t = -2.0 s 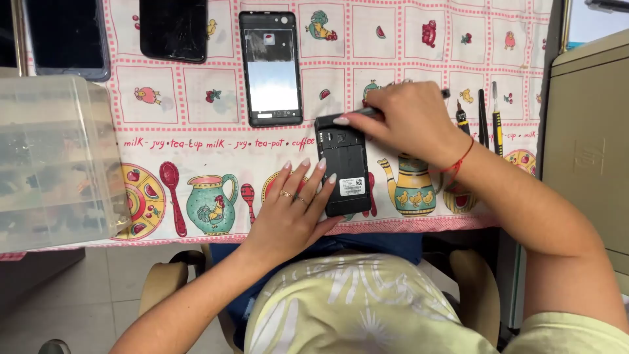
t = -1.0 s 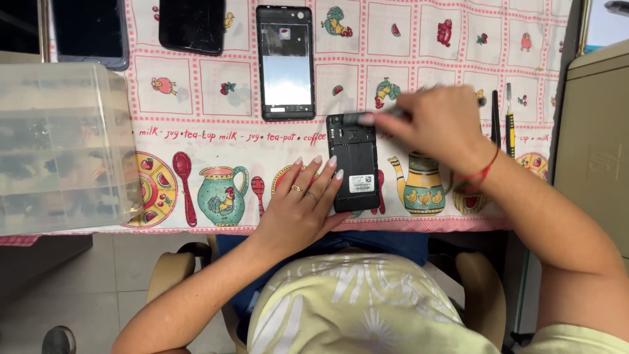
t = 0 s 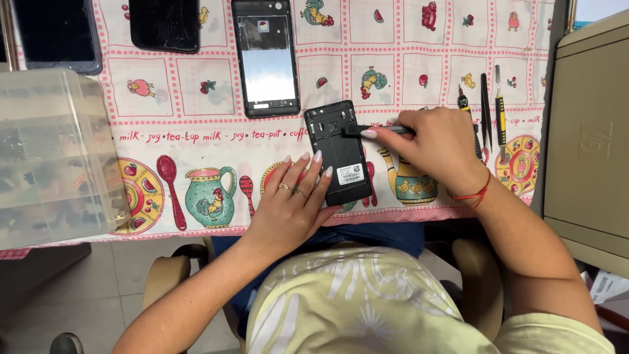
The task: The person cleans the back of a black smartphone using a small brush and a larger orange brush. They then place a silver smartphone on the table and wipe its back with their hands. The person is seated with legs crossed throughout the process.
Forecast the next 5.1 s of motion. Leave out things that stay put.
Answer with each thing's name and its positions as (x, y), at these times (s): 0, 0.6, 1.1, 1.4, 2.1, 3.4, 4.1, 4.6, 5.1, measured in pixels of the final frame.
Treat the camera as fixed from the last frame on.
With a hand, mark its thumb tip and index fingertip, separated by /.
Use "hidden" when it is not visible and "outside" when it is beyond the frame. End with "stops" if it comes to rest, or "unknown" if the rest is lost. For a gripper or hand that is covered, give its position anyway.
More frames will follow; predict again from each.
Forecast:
small black brush: (399, 130) (377, 137) (384, 116) (394, 119) (395, 137) (408, 174) (387, 212) (354, 208) (380, 213)
left hand: (342, 204)/(332, 170) (341, 203)/(333, 171) (340, 205)/(333, 172) (337, 204)/(333, 170) (337, 204)/(332, 170) (335, 203)/(332, 168) (340, 218)/(331, 168) (339, 215)/(331, 168) (332, 216)/(329, 167)
right hand: (376, 132)/(408, 140) (355, 137)/(385, 143) (356, 117)/(382, 128) (372, 123)/(399, 132) (373, 139)/(405, 154) (387, 175)/(420, 187) (363, 215)/(399, 223) (334, 213)/(371, 221) (354, 218)/(392, 222)

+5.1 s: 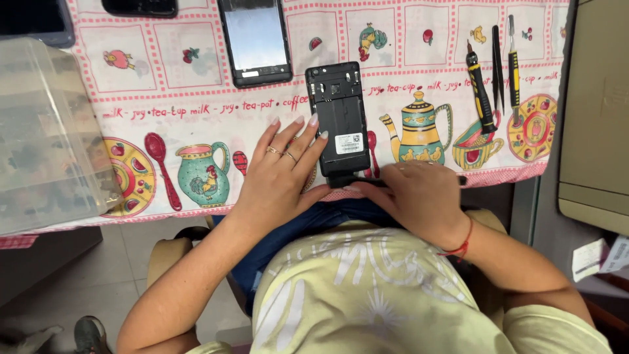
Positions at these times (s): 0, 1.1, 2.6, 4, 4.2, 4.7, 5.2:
small black brush: (383, 183) (400, 141) (384, 146) (375, 98) (394, 92) (401, 90) (401, 101)
left hand: (332, 188)/(327, 135) (338, 174)/(324, 120) (336, 175)/(315, 125) (335, 173)/(322, 127) stops
right hand: (356, 189)/(396, 193) (376, 149)/(404, 143) (356, 159)/(405, 152) (344, 104)/(393, 106) (365, 101)/(404, 99) (370, 99)/(413, 99) (371, 109)/(412, 116)

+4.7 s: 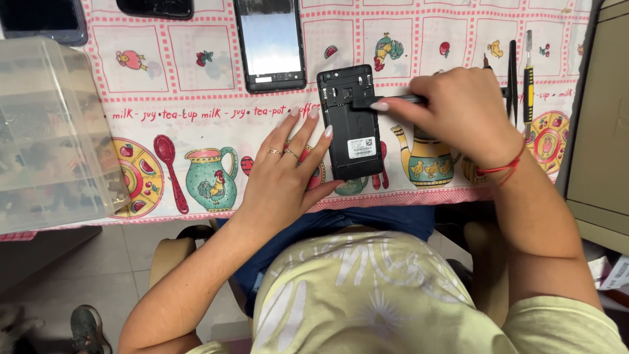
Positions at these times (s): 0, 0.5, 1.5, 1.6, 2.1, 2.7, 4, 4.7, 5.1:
small black brush: (413, 99) (412, 111) (405, 85) (417, 78) (406, 88) (388, 92) (395, 79) (413, 108) (430, 71)
right hand: (382, 108)/(425, 109) (382, 119)/(422, 126) (370, 90)/(422, 109) (386, 79)/(438, 101) (372, 92)/(421, 104) (350, 92)/(402, 100) (357, 83)/(413, 99) (380, 111)/(429, 128) (400, 69)/(438, 96)

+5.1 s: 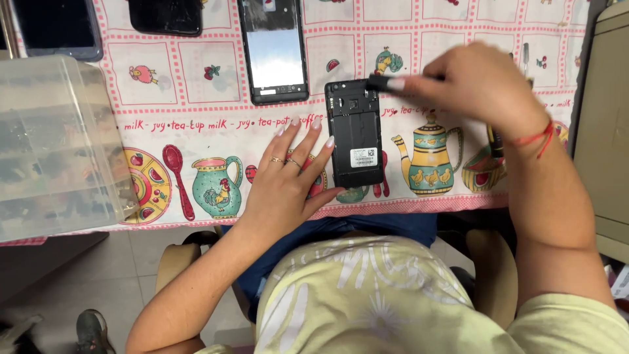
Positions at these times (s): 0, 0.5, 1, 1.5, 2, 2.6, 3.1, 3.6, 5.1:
small black brush: (429, 83) (380, 62) (380, 65) (440, 111) (440, 103) (428, 178) (424, 174) (417, 190) (380, 171)
left hand: (344, 189)/(332, 146) (345, 189)/(333, 146) (345, 190)/(333, 146) (345, 189)/(333, 145) (345, 190)/(334, 146) (345, 190)/(334, 146) (345, 189)/(334, 147) (348, 205)/(334, 147) (346, 193)/(313, 132)
right hand: (400, 81)/(438, 106) (335, 68)/(393, 80) (337, 71)/(388, 91) (405, 108)/(443, 139) (405, 100)/(452, 126) (399, 183)/(446, 185) (402, 174)/(436, 184) (392, 194)/(425, 200) (351, 181)/(397, 178)

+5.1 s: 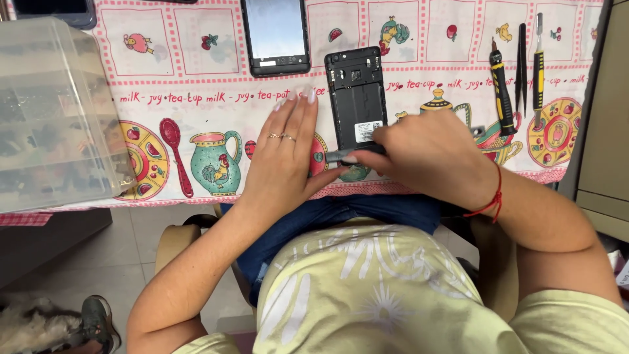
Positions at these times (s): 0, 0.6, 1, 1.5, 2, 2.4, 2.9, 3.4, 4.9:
small black brush: (383, 147) (387, 137) (383, 38) (389, 41) (383, 47) (394, 40) (388, 42) (400, 83) (418, 68)
black smartphone with open back and white label: (358, 104) (359, 103) (360, 106) (358, 104) (359, 105) (363, 105) (365, 107) (370, 107) (366, 116)
left hand: (348, 169)/(314, 103) (356, 185)/(356, 162) (340, 176)/(355, 164) (340, 173)/(355, 161) (348, 178)/(355, 162) (349, 177)/(354, 162) (350, 178)/(354, 163) (348, 177)/(354, 161) (354, 169)/(354, 141)
right hand: (353, 157)/(401, 154) (351, 154)/(399, 151) (341, 38)/(398, 49) (347, 37)/(407, 54) (336, 45)/(393, 60) (352, 38)/(406, 59) (341, 40)/(395, 53) (359, 84)/(414, 100) (388, 60)/(409, 80)

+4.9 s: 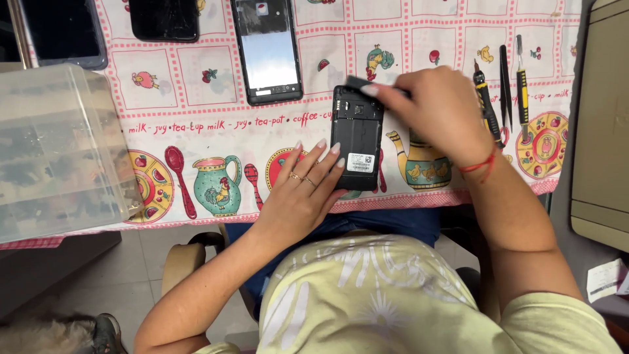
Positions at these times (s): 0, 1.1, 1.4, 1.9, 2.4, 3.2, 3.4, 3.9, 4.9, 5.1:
small black brush: (403, 93) (415, 105) (419, 108) (426, 111) (418, 98) (411, 73) (376, 76) (382, 162) (401, 147) (391, 148)
left hand: (348, 188)/(347, 163) (348, 185)/(341, 165) (348, 185)/(342, 166) (351, 187)/(340, 170) (351, 188)/(340, 169) (346, 186)/(340, 169) (346, 186)/(339, 170) (343, 184)/(331, 152) (340, 187)/(330, 143) (345, 186)/(327, 139)
right hand: (374, 87)/(396, 104) (385, 103)/(407, 128) (388, 106)/(412, 132) (394, 109)/(426, 135) (390, 92)/(434, 121) (375, 71)/(419, 97) (336, 76)/(383, 101) (352, 161)/(379, 173) (370, 148)/(394, 158) (357, 149)/(382, 162)

